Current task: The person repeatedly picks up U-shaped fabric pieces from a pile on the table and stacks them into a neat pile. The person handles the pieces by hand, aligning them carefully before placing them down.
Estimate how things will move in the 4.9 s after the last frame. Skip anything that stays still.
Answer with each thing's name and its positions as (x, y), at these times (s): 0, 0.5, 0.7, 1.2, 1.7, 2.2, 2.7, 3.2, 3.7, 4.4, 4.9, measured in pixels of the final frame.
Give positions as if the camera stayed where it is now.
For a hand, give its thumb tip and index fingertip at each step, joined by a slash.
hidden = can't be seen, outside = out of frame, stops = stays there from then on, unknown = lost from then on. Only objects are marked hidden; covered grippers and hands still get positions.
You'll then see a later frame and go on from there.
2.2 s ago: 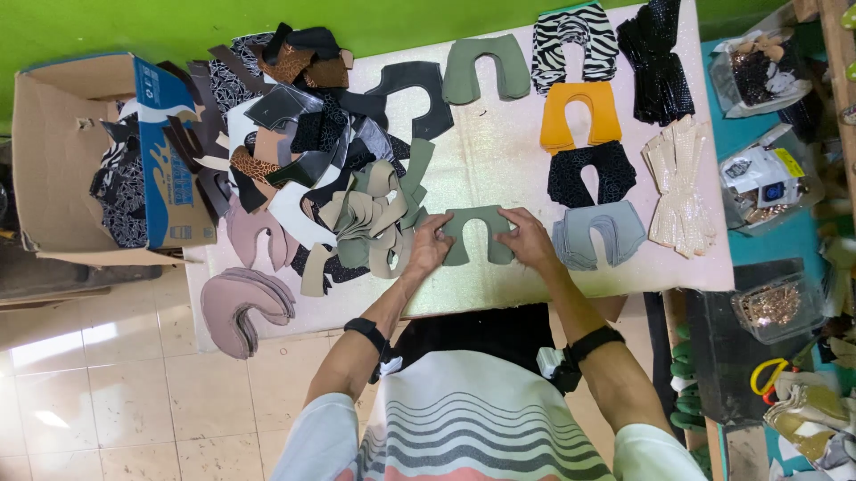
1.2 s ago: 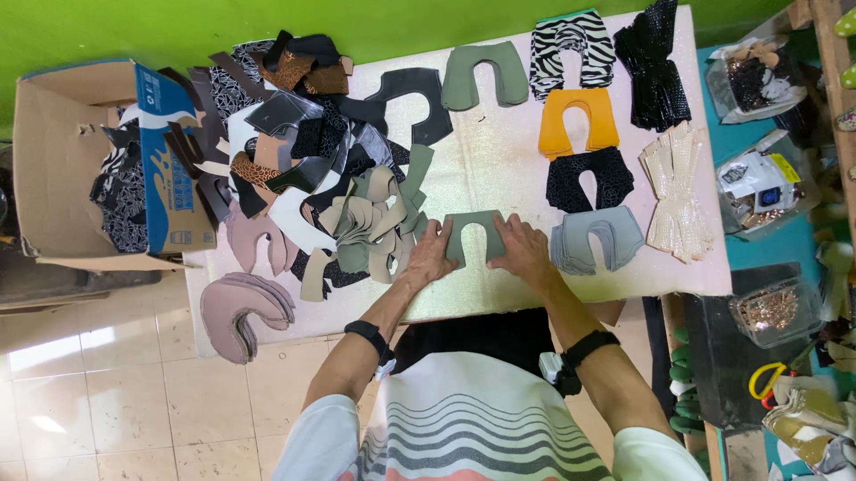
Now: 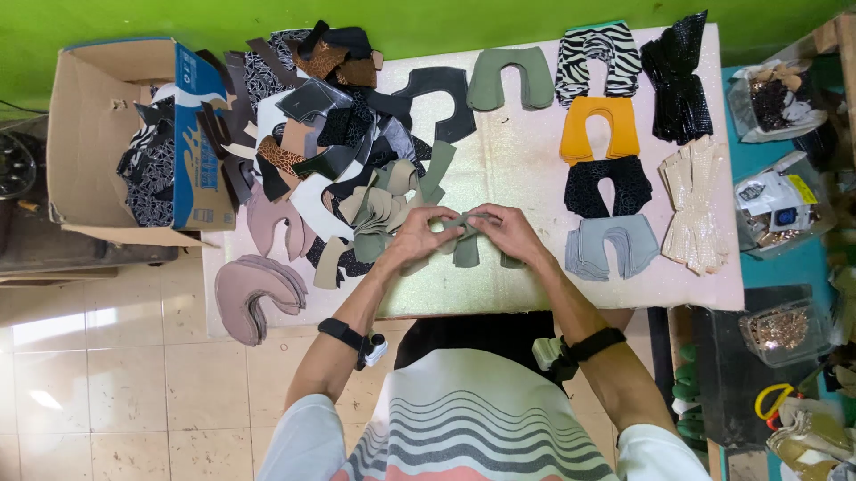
olive green U-shaped fabric piece: (461, 223) (490, 220) (498, 223) (494, 222) (493, 223) (491, 224) (492, 224) (486, 219) (486, 219) (486, 219) hidden
olive green U-shaped fabric piece: hidden hidden hidden hidden hidden hidden hidden hidden (411, 193) (477, 235) (485, 225)
left hand: (461, 236)/(459, 221) (465, 226)/(469, 219) (468, 246)/(475, 227) (465, 246)/(467, 224) (463, 247)/(468, 224) (457, 249)/(466, 223) (473, 269)/(475, 232) (462, 251)/(462, 229) (423, 203)/(418, 196) (462, 221)/(458, 220) (462, 229)/(461, 213)
right hand: (471, 223)/(467, 217) (511, 227)/(503, 218) (515, 240)/(510, 229) (509, 242)/(510, 223) (506, 247)/(511, 224) (510, 255)/(510, 226) (503, 275)/(504, 227) (499, 273)/(502, 223) (465, 238)/(473, 197) (471, 235)/(467, 234) (504, 234)/(500, 216)

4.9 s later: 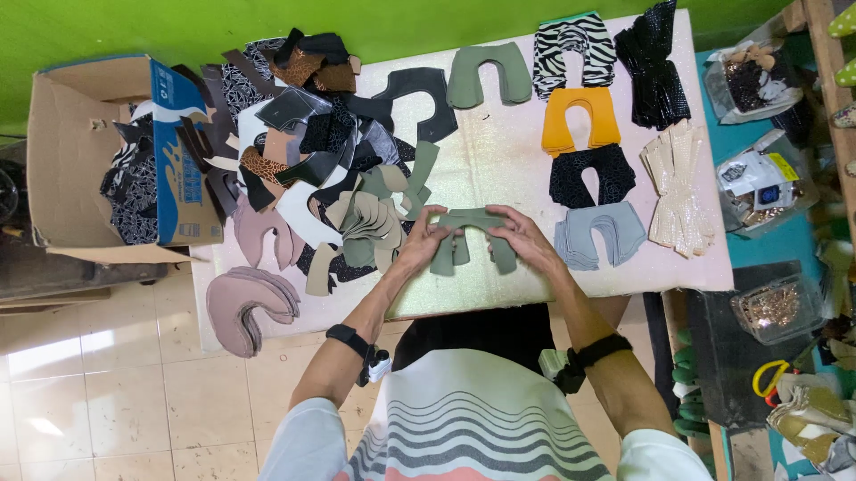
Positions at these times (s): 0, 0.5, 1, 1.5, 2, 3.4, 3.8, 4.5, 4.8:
olive green U-shaped fabric piece: hidden hidden hidden (413, 195) (416, 196) (477, 209) (479, 218) stops
left hand: (449, 228)/(446, 211) (455, 248)/(462, 223) (455, 247)/(462, 217) (450, 248)/(455, 215) (426, 205)/(421, 203) (457, 211)/(450, 199) (459, 253)/(463, 223) (434, 216)/(420, 200) (432, 190)/(428, 176)
right hand: (490, 230)/(485, 212) (507, 242)/(499, 226) (504, 250)/(498, 222) (506, 252)/(502, 217) (478, 228)/(479, 208) (506, 221)/(496, 205) (499, 248)/(497, 216) (494, 249)/(503, 215) (485, 219)/(493, 192)

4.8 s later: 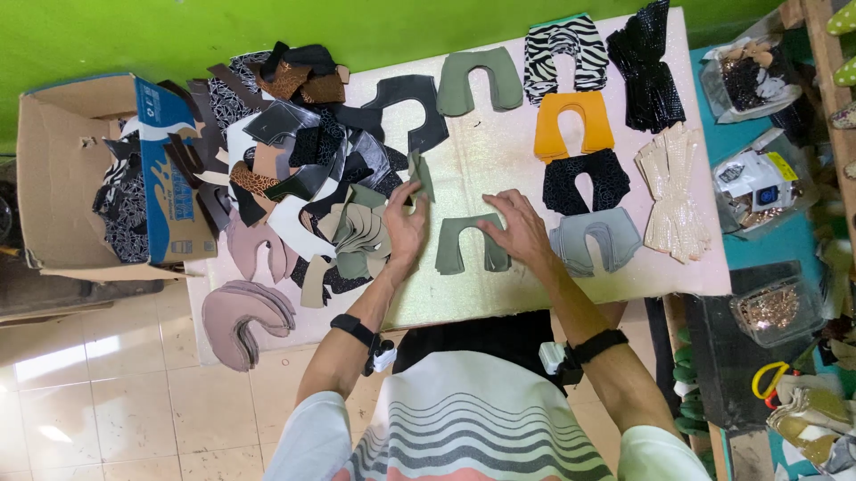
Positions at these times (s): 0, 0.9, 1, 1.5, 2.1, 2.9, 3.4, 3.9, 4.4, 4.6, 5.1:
olive green U-shaped fabric piece: (420, 175) (476, 211) (475, 211) (474, 227) (473, 232) (470, 230) (470, 230) (470, 230) hidden hidden hidden
olive green U-shaped fabric piece: hidden hidden hidden hidden hidden hidden (405, 246) (422, 260) (455, 217) (472, 213) (475, 221)
left hand: (424, 196)/(419, 182) (454, 221)/(450, 209) (453, 216)/(454, 207) (448, 250)/(450, 226) (445, 253)/(447, 229) (407, 267)/(422, 248) (418, 289)/(416, 271) (420, 264)/(427, 257) (425, 216)/(415, 210) (441, 227)/(446, 220) (449, 232)/(454, 221)
right hand: (477, 225)/(485, 198) (503, 205)/(493, 203) (504, 209)/(492, 200) (495, 249)/(495, 218) (495, 252)/(499, 222) (489, 252)/(486, 228) (474, 255)/(466, 236) (443, 273)/(445, 231) (471, 220)/(471, 200) (493, 216)/(485, 219) (501, 230)/(494, 216)

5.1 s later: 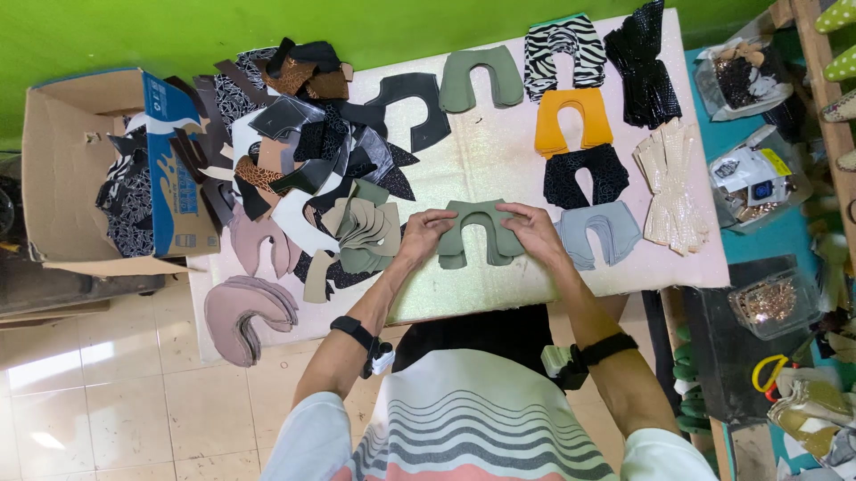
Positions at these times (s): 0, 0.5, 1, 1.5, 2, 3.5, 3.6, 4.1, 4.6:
olive green U-shaped fabric piece: hidden hidden hidden hidden hidden (341, 219) (339, 219) (410, 217) (459, 215)
bunch of green and beige fabric pieces: (365, 226) (365, 226) (365, 226) (365, 226) (356, 231) (394, 256) stops
left hand: (451, 226)/(455, 215) (455, 245)/(456, 228) (459, 245)/(448, 226) (465, 237)/(455, 215) (405, 221)/(399, 205) (323, 223)/(323, 213) (319, 221)/(318, 212) (403, 213)/(407, 206) (434, 217)/(434, 213)
right hand: (502, 222)/(495, 209) (495, 236)/(497, 219) (487, 239)/(496, 212) (480, 231)/(486, 208) (481, 240)/(479, 207) (453, 235)/(449, 214) (453, 235)/(449, 215) (415, 241)/(417, 198) (494, 223)/(488, 219)

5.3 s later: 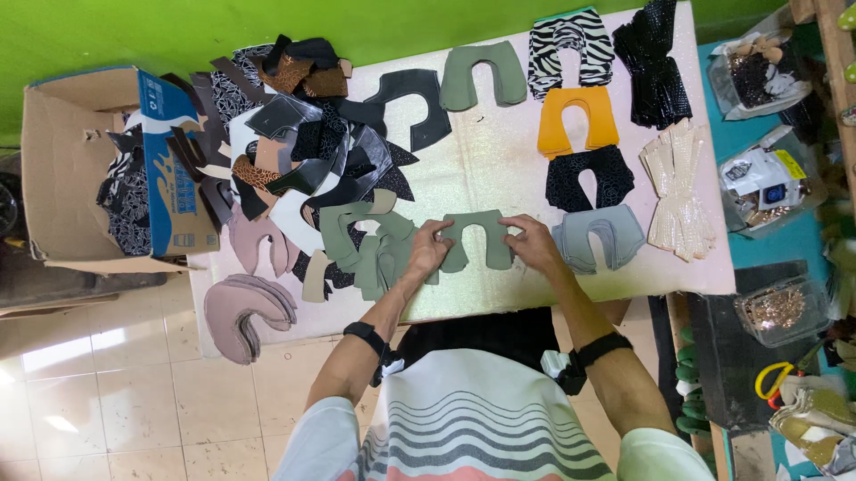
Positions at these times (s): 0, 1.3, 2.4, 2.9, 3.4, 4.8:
olive green U-shaped fabric piece: (340, 218) (340, 218) (343, 212) (416, 212) (467, 220) (466, 225)
left hand: (453, 243)/(453, 221) (464, 250)/(465, 211) (361, 209)/(358, 204) (416, 219)/(417, 209) (444, 229)/(444, 223) (447, 248)/(443, 225)
right hand: (504, 238)/(499, 222) (486, 245)/(486, 211) (458, 234)/(471, 204) (430, 217)/(426, 204) (494, 222)/(484, 213) (484, 258)/(485, 216)

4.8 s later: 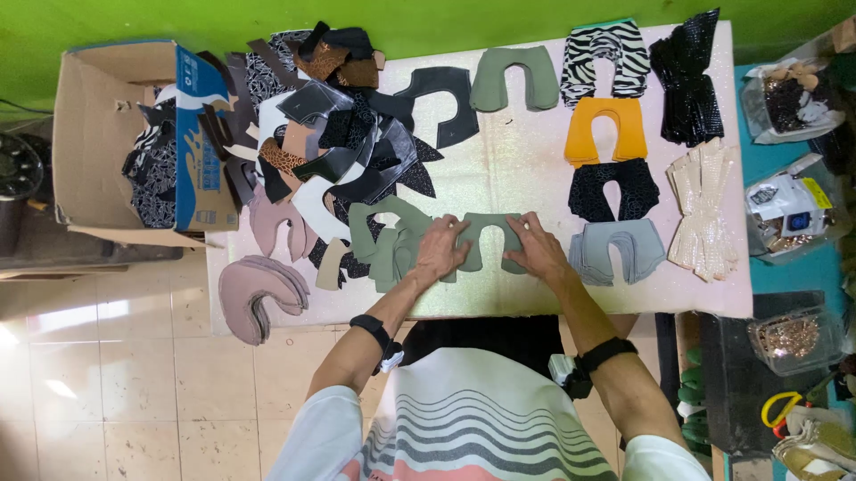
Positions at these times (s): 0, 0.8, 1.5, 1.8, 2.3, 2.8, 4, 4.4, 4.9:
olive green U-shaped fabric piece: (381, 210) (419, 211) (494, 221) (497, 223) (497, 223) (492, 222) hidden hidden hidden
olive green U-shaped fabric piece: hidden hidden (410, 230) (410, 230) (410, 230) (410, 230) (494, 219) stops
left hand: (469, 244)/(467, 222) (428, 211)/(431, 205) (469, 229)/(463, 219) (473, 245)/(475, 221) (474, 244)/(473, 224) (461, 237)/(456, 217) (473, 225)/(478, 211) (471, 241)/(476, 223) (464, 239)/(463, 220)
right hand: (505, 258)/(510, 216) (465, 233)/(469, 192) (517, 230)/(518, 218) (518, 236)/(519, 224) (516, 250)/(515, 225) (514, 254)/(518, 225) (523, 238)/(515, 212) (518, 241)/(519, 216) (518, 244)/(519, 220)

